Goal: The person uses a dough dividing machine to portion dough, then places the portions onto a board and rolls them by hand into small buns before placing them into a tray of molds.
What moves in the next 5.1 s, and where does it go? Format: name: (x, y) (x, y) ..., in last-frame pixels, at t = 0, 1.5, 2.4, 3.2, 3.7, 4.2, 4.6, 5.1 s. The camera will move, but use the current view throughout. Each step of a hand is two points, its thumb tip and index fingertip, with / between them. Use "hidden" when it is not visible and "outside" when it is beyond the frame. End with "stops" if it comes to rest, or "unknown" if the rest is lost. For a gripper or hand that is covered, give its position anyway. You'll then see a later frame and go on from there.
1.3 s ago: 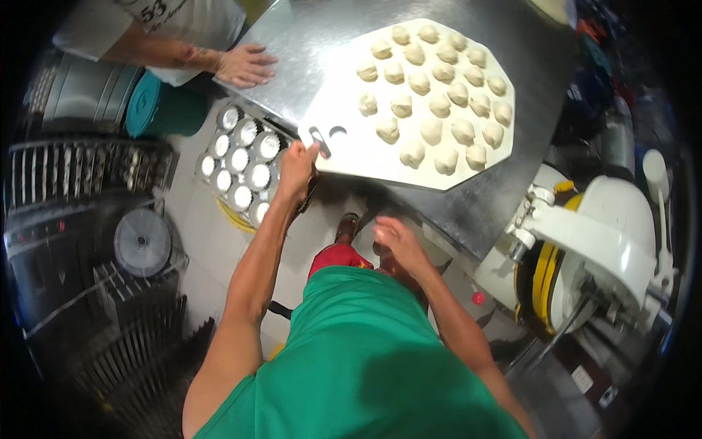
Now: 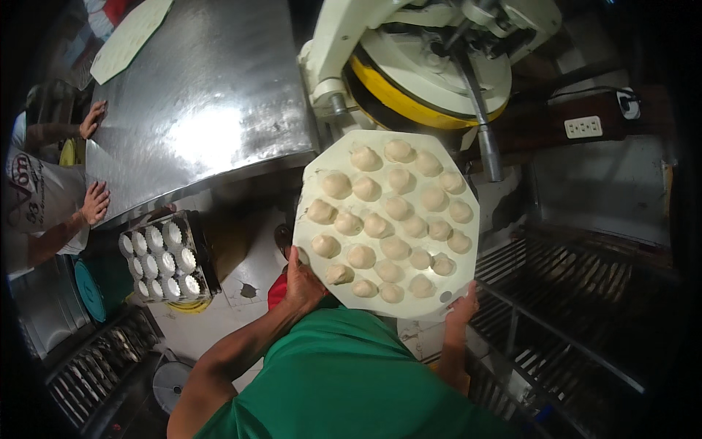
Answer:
white octagonal dough board: (386, 223) (416, 141) (441, 150) stops
long chrome press lever: hidden hidden hidden hidden (652, 188) (538, 139) (474, 140) (483, 141)
short gray-handled cutting lever: (480, 121) (480, 121) (480, 121) (480, 121) (480, 121) (476, 113) (466, 108) (472, 120)
lever with red ball knob: (377, 178) (377, 178) (377, 178) (377, 178) (377, 178) (377, 178) (377, 178) (355, 181)
left hand: (295, 246)/(325, 242) (367, 108)/(367, 120) outside unknown
right hand: (473, 281)/(465, 281) (470, 161)/(463, 160) unknown

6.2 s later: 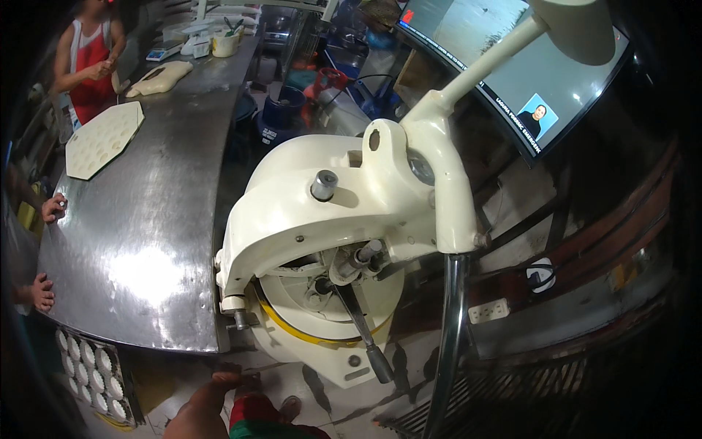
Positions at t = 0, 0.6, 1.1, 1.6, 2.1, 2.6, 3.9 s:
long chrome press lever: (452, 335) (449, 332) (437, 329) (429, 328) (427, 328) (437, 323) (474, 321)
left hand: (246, 381)/(237, 376) (239, 380)/(237, 372) (238, 377)/(233, 375) (237, 375)/(235, 372) (235, 372)/(233, 372) (241, 371)/(237, 363) (240, 373)/(234, 360)
right hand: outside/(404, 437) outside outside outside outside outside outside

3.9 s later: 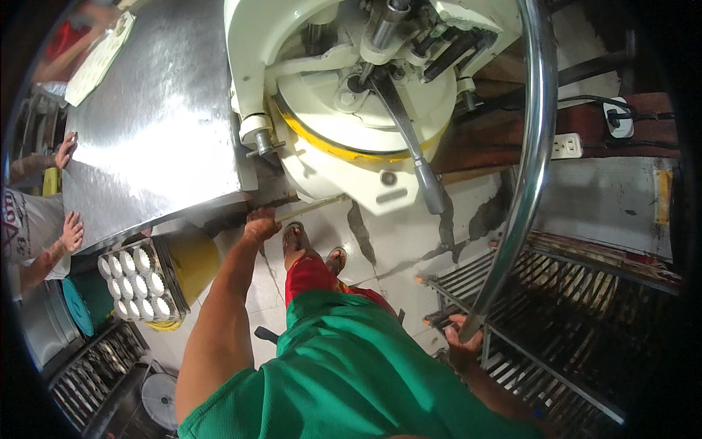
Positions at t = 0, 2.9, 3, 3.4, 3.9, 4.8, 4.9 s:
white octagonal dough board: (371, 179) (371, 179) (371, 179) (366, 178) (386, 261) (173, 176) (158, 163)
lever with red ball knob: (262, 221) (314, 214) stops
small dough ball: hidden hidden hidden hidden (453, 240) (175, 136) (156, 137)
small dough ball: hidden hidden hidden hidden (443, 212) (163, 120) (146, 119)
small dough ball: hidden hidden hidden hidden (423, 189) (154, 109) (143, 104)
small dough ball: hidden hidden hidden hidden (393, 178) (137, 117) (128, 109)
left hand: (278, 226)/(271, 212) (257, 180)/(247, 174) (274, 202)/(265, 191) (272, 200)/(286, 206) (286, 235)/(316, 240) (114, 253)/(138, 236) (123, 257)/(145, 243)
right hand: (447, 329)/(450, 320) (517, 205)/(518, 199) (421, 215)/(420, 208) (421, 219)/(410, 222) (469, 305)/(458, 305) (278, 192)/(270, 200) (245, 200)/(237, 208)

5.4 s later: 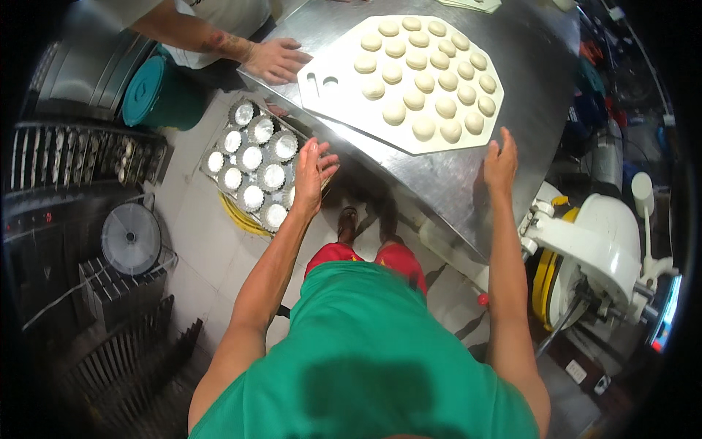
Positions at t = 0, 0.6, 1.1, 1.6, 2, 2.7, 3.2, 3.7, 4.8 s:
small dough ball: (423, 128) (423, 128) (423, 128) (386, 97) (408, 149) (405, 161) (405, 175) (415, 176) (426, 175)
small dough ball: (451, 131) (451, 131) (451, 131) (414, 97) (465, 159) (483, 216) (476, 226) (469, 214) (480, 196)
left hand: (313, 146)/(316, 140) (360, 145)/(334, 126) (367, 150)/(343, 129) (389, 113)/(383, 86) (412, 156)/(411, 141) (409, 169)/(416, 161) (410, 180)/(416, 174) (420, 183)/(429, 174) (435, 182)/(444, 173)
right hand: (496, 143)/(507, 130) (490, 135)/(491, 127) (446, 126)/(443, 114) (411, 111)/(409, 89) (461, 165)/(464, 150) (469, 210)/(473, 207) (461, 217)/(464, 212) (454, 212)/(457, 207) (472, 189)/(474, 186)

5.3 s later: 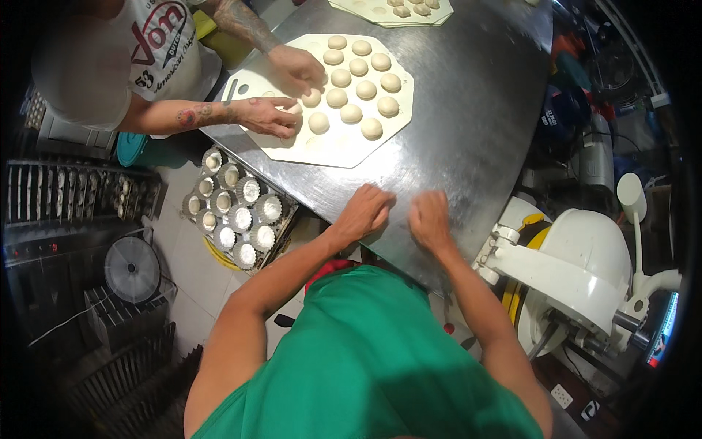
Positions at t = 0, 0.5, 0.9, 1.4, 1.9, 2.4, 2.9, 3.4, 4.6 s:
small dough ball: (373, 206) (372, 211) (376, 209) (309, 144) stops
small dough ball: (428, 211) (428, 213) (421, 201) (339, 143) (346, 144) stops
small dough ball: (372, 128) (372, 128) (372, 128) (372, 128) (371, 129) (370, 130) (378, 216) (381, 210) (350, 215)
small dough ball: (387, 106) (387, 106) (387, 106) (387, 106) (387, 106) (422, 130) (435, 215) (433, 210) (446, 230)
left hand: (384, 211)/(391, 199) (381, 213)/(388, 204) (383, 217)/(387, 189) (320, 155)/(310, 124) (335, 165)/(324, 133) (390, 162)/(389, 147) (389, 224)/(390, 219) (391, 218)/(394, 212) (361, 217)/(365, 211)
right hand: (417, 205)/(418, 202) (414, 204)/(417, 203) (409, 205)/(415, 185) (337, 155)/(334, 131) (361, 135)/(369, 109) (426, 130)/(427, 124) (418, 210)/(424, 209) (421, 203)/(422, 200) (438, 227)/(438, 223)

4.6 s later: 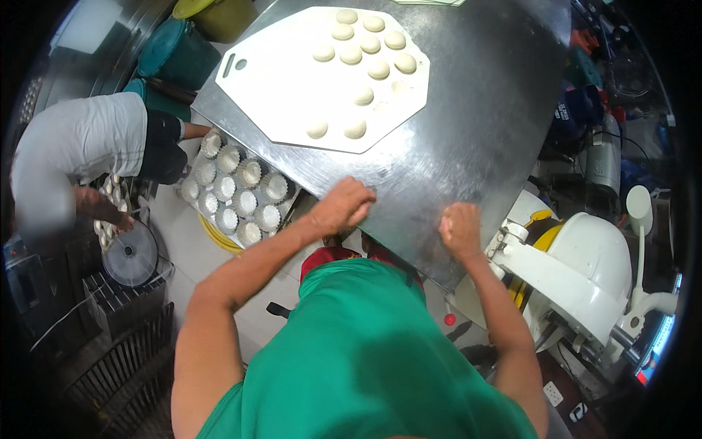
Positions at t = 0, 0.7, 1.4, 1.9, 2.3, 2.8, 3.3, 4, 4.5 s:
small dough ball: (316, 128) (316, 128) (316, 128) (316, 128) (316, 128) (316, 128) (316, 128) (254, 233) (245, 230)
small dough ball: (354, 128) (354, 128) (354, 128) (354, 128) (354, 128) (354, 128) (354, 128) (266, 233) (238, 225)
small dough ball: (354, 200) (375, 172) (377, 198) (377, 198) (377, 198) (386, 179) (297, 125) (257, 237) (252, 237)
small dough ball: (456, 224) (447, 176) (445, 205) (445, 205) (445, 205) (446, 206) (384, 136) (233, 246) (219, 226)
left hand: (366, 204)/(371, 197) (386, 183)/(393, 174) (386, 192)/(384, 158) (417, 165)/(417, 151) (406, 179)/(409, 155) (398, 196)/(390, 171) (310, 121)/(307, 120) (260, 233)/(249, 229) (254, 234)/(244, 227)
right hand: (446, 218)/(447, 214) (435, 167)/(438, 166) (441, 166)/(446, 170) (435, 161)/(441, 163) (434, 164)/(439, 165) (440, 201)/(444, 190) (375, 126)/(382, 126) (292, 224)/(288, 207) (270, 214)/(266, 202)

